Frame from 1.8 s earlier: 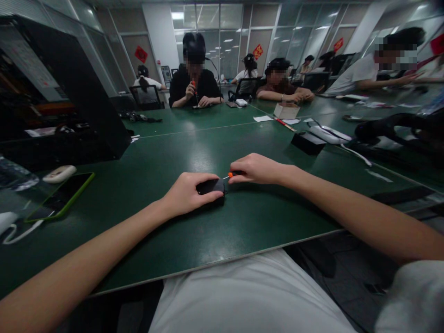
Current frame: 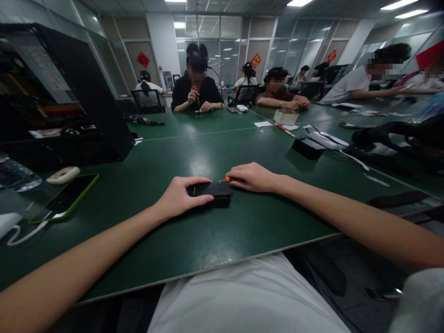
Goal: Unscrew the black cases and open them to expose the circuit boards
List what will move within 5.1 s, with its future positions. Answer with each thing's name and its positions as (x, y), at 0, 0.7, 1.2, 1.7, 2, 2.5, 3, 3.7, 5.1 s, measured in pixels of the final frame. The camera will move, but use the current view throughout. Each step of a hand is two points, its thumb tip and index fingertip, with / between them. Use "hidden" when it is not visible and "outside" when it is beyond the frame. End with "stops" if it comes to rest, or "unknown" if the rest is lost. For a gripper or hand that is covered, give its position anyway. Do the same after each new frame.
orange and black screwdriver: (229, 179) (224, 179) (237, 172) (233, 173) (225, 173) stops
flat black case lid: (212, 189) (212, 189) (212, 189) (213, 189) (213, 189) (212, 189) (211, 190) (214, 186) (199, 169)
left hand: (214, 198)/(213, 185) (214, 198)/(213, 185) (214, 198)/(213, 186) (215, 198)/(213, 185) (214, 198)/(212, 185) (213, 198)/(213, 183) (214, 199)/(214, 184) (207, 182)/(211, 187) (195, 166)/(195, 171)
right hand: (231, 184)/(226, 180) (226, 185)/(222, 182) (238, 176)/(234, 174) (235, 176)/(232, 173) (234, 193)/(226, 178) (229, 200)/(222, 188) (229, 199)/(221, 189) (229, 186)/(223, 186) (209, 211)/(203, 192)

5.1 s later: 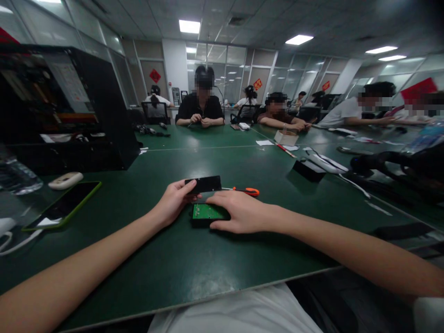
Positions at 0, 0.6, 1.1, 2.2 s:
black case with green circuit board: (210, 215) (329, 188) (342, 195) (349, 201)
flat black case lid: (204, 184) (217, 198) (223, 202) (354, 179)
left hand: (200, 181)/(199, 185) (214, 199)/(212, 196) (215, 200)/(218, 198) (224, 233)/(237, 232)
right hand: (211, 229)/(206, 207) (326, 187)/(330, 187) (336, 191)/(342, 185) (339, 181)/(338, 176)

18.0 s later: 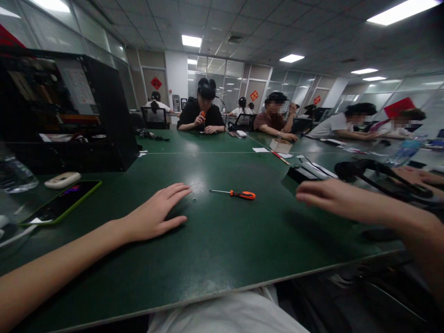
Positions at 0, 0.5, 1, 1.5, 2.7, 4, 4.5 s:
orange and black screwdriver: (237, 194) (237, 194) (237, 194) (234, 194) (223, 176) stops
black rectangular case: (301, 177) (292, 167) (197, 211) (209, 214) stops
left hand: (185, 218)/(193, 193) (199, 192)/(203, 186) (209, 223)/(212, 189) (217, 221)/(218, 204) (216, 223)/(220, 207) (215, 224)/(218, 206) (212, 228)/(218, 206)

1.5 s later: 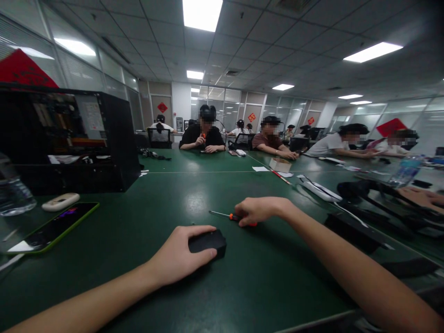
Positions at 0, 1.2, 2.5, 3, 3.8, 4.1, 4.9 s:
orange and black screwdriver: (236, 217) (223, 200) (222, 199) (222, 198) (221, 198) (223, 199) (238, 192)
black rectangular case: (207, 245) (210, 245) (211, 247) (210, 247) (210, 247) (211, 247) (230, 236)
left hand: (217, 250)/(218, 230) (217, 253)/(221, 232) (215, 254)/(219, 232) (212, 258)/(219, 231) (212, 259)/(219, 231) (213, 257)/(218, 232) (227, 247)/(229, 225)
right hand: (243, 227)/(241, 221) (222, 200)/(225, 200) (224, 204)/(213, 203) (224, 199)/(211, 202) (223, 200)/(212, 198) (223, 199)/(214, 198) (237, 189)/(225, 191)

